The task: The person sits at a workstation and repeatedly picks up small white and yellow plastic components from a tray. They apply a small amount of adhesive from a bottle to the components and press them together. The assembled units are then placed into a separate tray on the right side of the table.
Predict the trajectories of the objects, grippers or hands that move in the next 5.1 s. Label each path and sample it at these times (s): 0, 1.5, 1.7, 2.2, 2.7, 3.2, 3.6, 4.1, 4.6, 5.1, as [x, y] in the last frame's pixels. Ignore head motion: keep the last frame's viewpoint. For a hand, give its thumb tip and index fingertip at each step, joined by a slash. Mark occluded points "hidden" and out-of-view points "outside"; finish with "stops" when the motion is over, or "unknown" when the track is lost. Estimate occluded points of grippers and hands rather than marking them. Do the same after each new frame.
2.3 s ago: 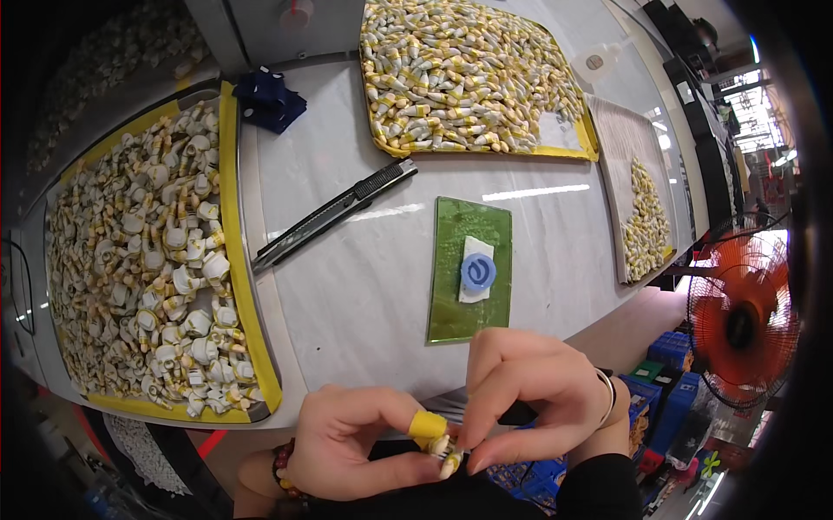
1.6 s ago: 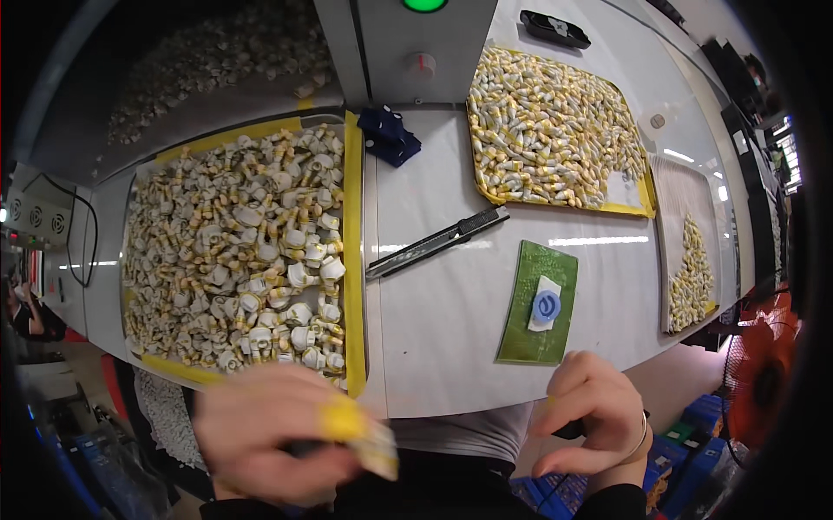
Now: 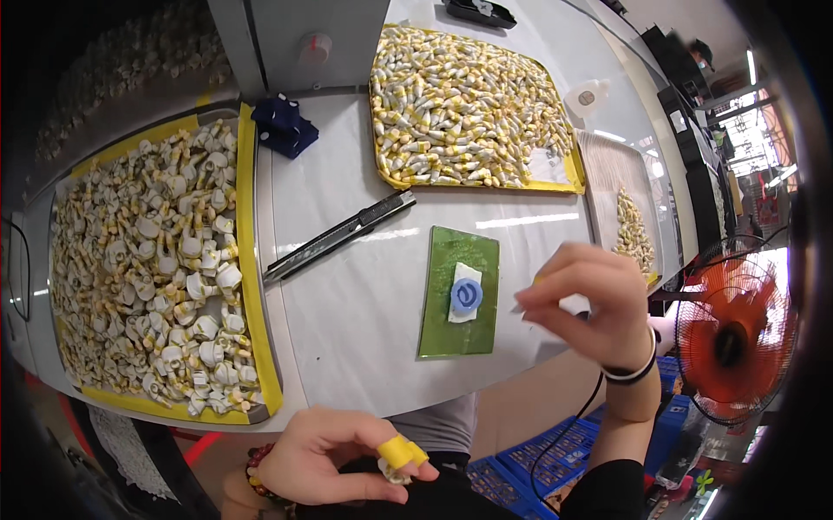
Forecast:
white plastic figure body: [394, 472] [438, 445] [439, 445] [438, 442] [438, 457] [414, 460] [418, 461] [418, 468] [409, 463] [420, 454]
white and yellow plastic leg: [519, 308] [434, 413] [435, 412] [459, 451] [466, 466] [437, 473] [441, 474] [443, 483] [434, 479] [449, 465]
white and yellow plastic leg: hidden hidden hidden hidden hidden hidden hidden [520, 309] [496, 368] [461, 437]
left hand: [393, 495]/[412, 466] [416, 424]/[440, 440] [420, 424]/[441, 440] [447, 465]/[443, 418] [452, 481]/[445, 435] [430, 487]/[425, 436] [429, 490]/[419, 436] [429, 489]/[431, 444] [423, 489]/[423, 437] [437, 472]/[433, 431]
right hand: [529, 311]/[525, 299] [465, 426]/[457, 407] [464, 427]/[458, 407] [488, 443]/[477, 440] [528, 446]/[526, 438] [633, 236]/[631, 224] [625, 231]/[625, 224] [538, 313]/[538, 299] [493, 313]/[487, 297] [466, 425]/[488, 428]

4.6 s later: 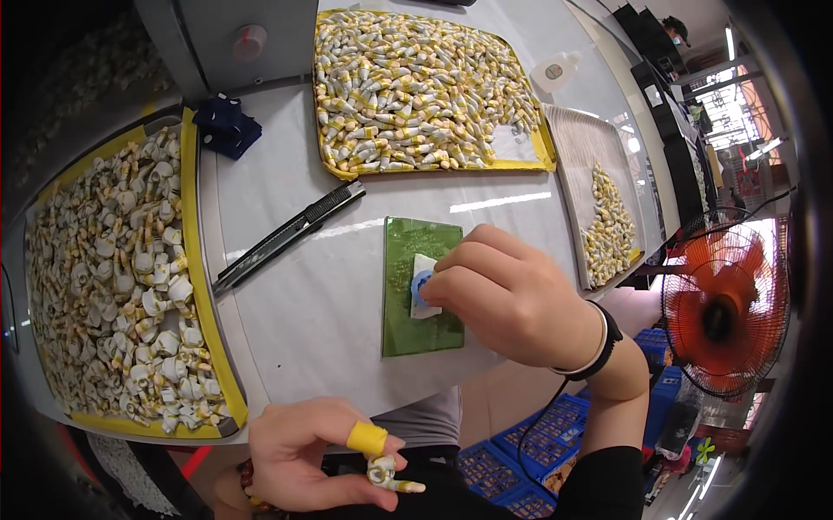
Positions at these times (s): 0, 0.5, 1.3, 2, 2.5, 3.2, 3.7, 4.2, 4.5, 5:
white plastic figure body: [381, 471] [391, 461] [401, 465] [420, 469] [425, 475] [397, 463] [408, 460] [127, 407] hidden hidden
white and yellow plastic leg: [409, 486] [422, 472] [430, 475] [435, 482] [440, 488] [408, 483] [429, 486] [147, 425] hidden hidden
white and yellow plastic leg: [464, 368] [431, 444] [429, 455] [434, 465] [438, 470] [390, 474] [412, 471] hidden hidden hidden
left hand: [399, 496]/[392, 445] [412, 478]/[401, 438] [416, 484]/[409, 444] [409, 472]/[413, 452] [415, 480]/[418, 464] [402, 478]/[400, 437] [418, 481]/[413, 461] [159, 435]/[122, 372] [82, 122]/[82, 84] [48, 110]/[58, 91]
right hand: [460, 306]/[451, 290] [437, 430]/[458, 435] [455, 447]/[461, 448] [451, 465]/[451, 458] [453, 471]/[452, 464] [439, 466]/[430, 454] [427, 481]/[417, 465] [492, 481]/[504, 427] [485, 453]/[507, 406] [570, 245]/[581, 229]

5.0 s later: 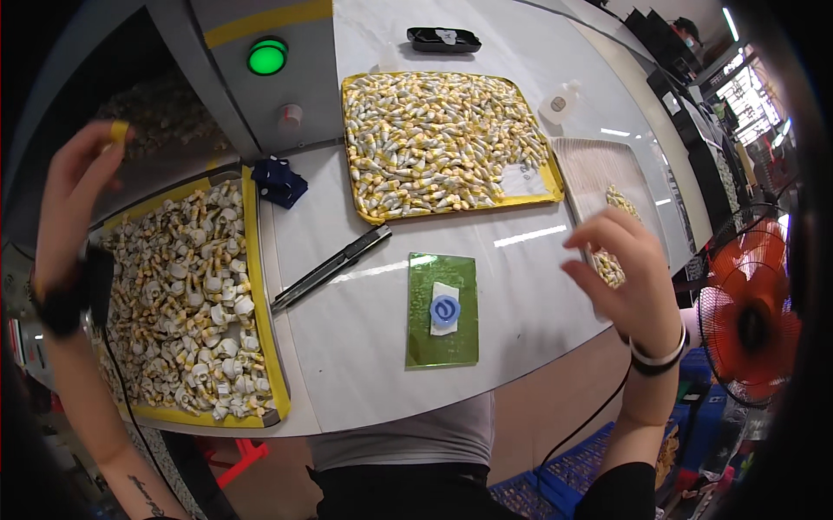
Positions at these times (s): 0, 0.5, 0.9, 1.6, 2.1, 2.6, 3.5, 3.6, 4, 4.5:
white plastic figure body: hidden hidden [351, 432] [364, 445] [400, 451] [407, 463] [403, 452] [402, 453] [373, 457] [358, 442]
white and yellow plastic leg: hidden hidden hidden hidden [393, 426] [403, 440] [421, 462] [421, 463] [389, 472] [361, 461]
left hand: [114, 157]/[119, 140] [320, 451]/[355, 440] [359, 450]/[371, 396] [332, 454]/[385, 426] [370, 432]/[416, 450] [384, 445]/[416, 458] [419, 470]/[407, 423] [417, 469]/[406, 425] [391, 480]/[392, 433] [359, 465]/[375, 417]
right hand: [571, 266]/[579, 251] [512, 187]/[515, 181] [513, 249]/[499, 239] [476, 329]/[460, 322] [428, 429]/[410, 412] [422, 435]/[403, 429] [458, 458]/[438, 461] [458, 460]/[437, 462] [535, 433]/[545, 421] [618, 231]/[617, 227]

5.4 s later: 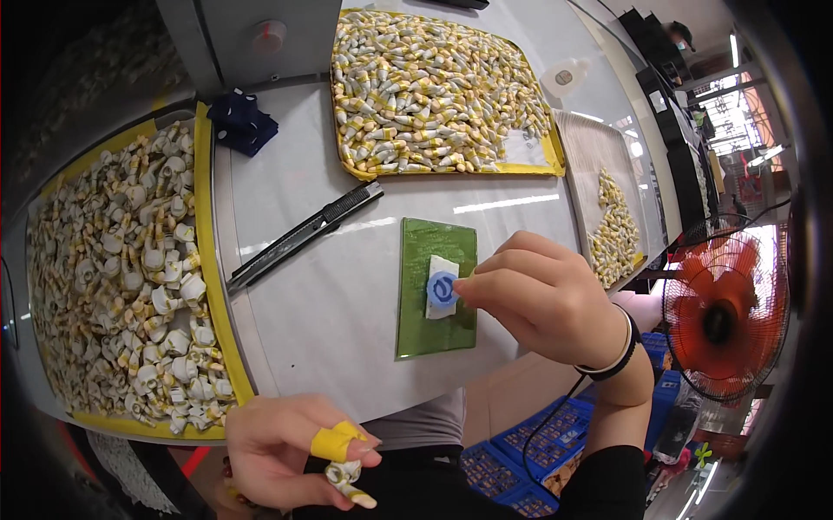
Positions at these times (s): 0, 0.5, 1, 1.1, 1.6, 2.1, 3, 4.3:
white plastic figure body: [342, 473] [347, 480] [392, 468] [396, 469] [403, 467] [390, 447] [407, 462] [415, 463]
white and yellow plastic leg: [362, 498] [373, 499] [419, 480] [424, 480] [427, 479] [413, 475] [427, 489] [435, 488]
white and yellow plastic leg: hidden hidden [419, 452] [418, 458] [415, 460] [410, 454] [409, 473] [417, 473]
left hand: [363, 505]/[348, 450] [363, 510]/[349, 453] [402, 481]/[400, 439] [405, 482]/[404, 445] [420, 472]/[401, 456] [406, 459]/[390, 435] [422, 487]/[415, 455] [423, 479]/[419, 454]
right hand: [492, 302]/[477, 288] [483, 312]/[461, 293] [435, 441]/[440, 442] [429, 447]/[432, 447] [427, 453]/[426, 449] [421, 454]/[424, 449] [423, 482]/[418, 467] [431, 481]/[428, 465]

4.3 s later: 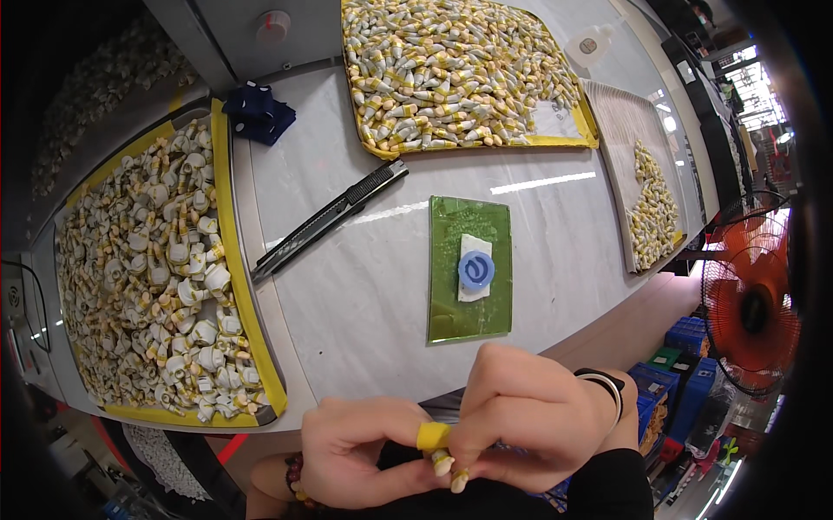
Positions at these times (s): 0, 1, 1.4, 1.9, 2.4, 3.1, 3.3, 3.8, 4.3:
white plastic figure body: [441, 454] [447, 449] [345, 477] hidden hidden hidden hidden hidden hidden
white and yellow plastic leg: [459, 481] [461, 475] [367, 494] hidden hidden hidden hidden hidden hidden
white plastic figure body: hidden hidden hidden hidden hidden hidden hidden outside [412, 459]
left hand: [449, 471]/[447, 444] [450, 473]/[450, 437] [338, 476]/[314, 450] [187, 357]/[159, 276] [239, 401]/[213, 320] [158, 86]/[154, 61] [142, 99]/[141, 71] outside [406, 478]/[438, 447]
right hand: [456, 474]/[454, 457] [464, 467]/[473, 449] [471, 490]/[489, 450] [501, 445]/[519, 414] [509, 422]/[523, 409] [548, 393]/[557, 387] [596, 300]/[609, 294] [532, 125]/[539, 112] [537, 288]/[514, 277]

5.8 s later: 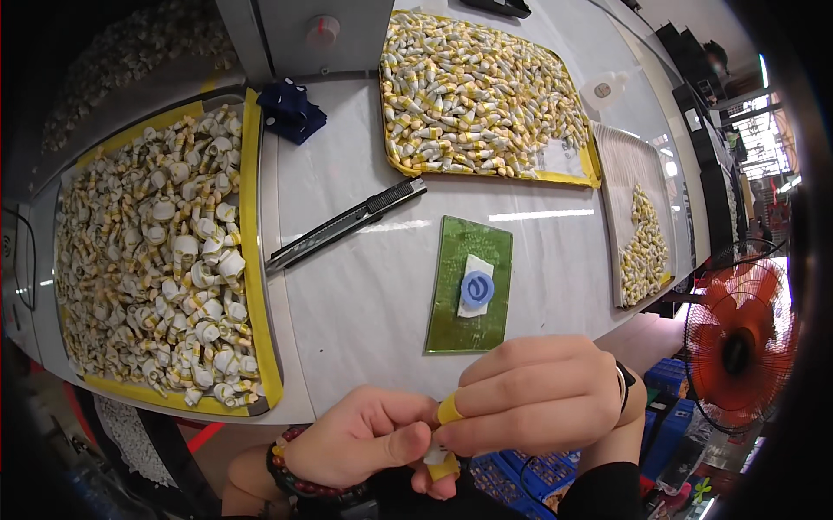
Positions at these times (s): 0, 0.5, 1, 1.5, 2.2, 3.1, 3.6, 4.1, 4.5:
white plastic figure body: [436, 451] [444, 445] [448, 463] [411, 456] [414, 461] [407, 473] [409, 458] [419, 458] [427, 457]
white and yellow plastic leg: hidden [463, 455] [467, 474] [432, 473] [436, 478] [432, 491] [436, 472] [448, 470] [450, 470]
white and yellow plastic leg: hidden hidden hidden hidden hidden hidden [489, 293] [447, 448] [441, 451]
left hand: [419, 431]/[459, 449] [454, 473]/[455, 428] [456, 475]/[457, 433] [431, 488]/[428, 431] [430, 490]/[429, 438] [421, 501]/[425, 450] [425, 479]/[417, 432] [434, 476]/[432, 435] [434, 466]/[431, 441]
right hand: [473, 441]/[460, 418] [473, 447]/[468, 441] [493, 469]/[486, 471] [667, 247]/[671, 227] [634, 248]/[635, 234] [522, 308]/[509, 290] [510, 319]/[503, 303] [455, 438]/[475, 440] [451, 444]/[474, 443]

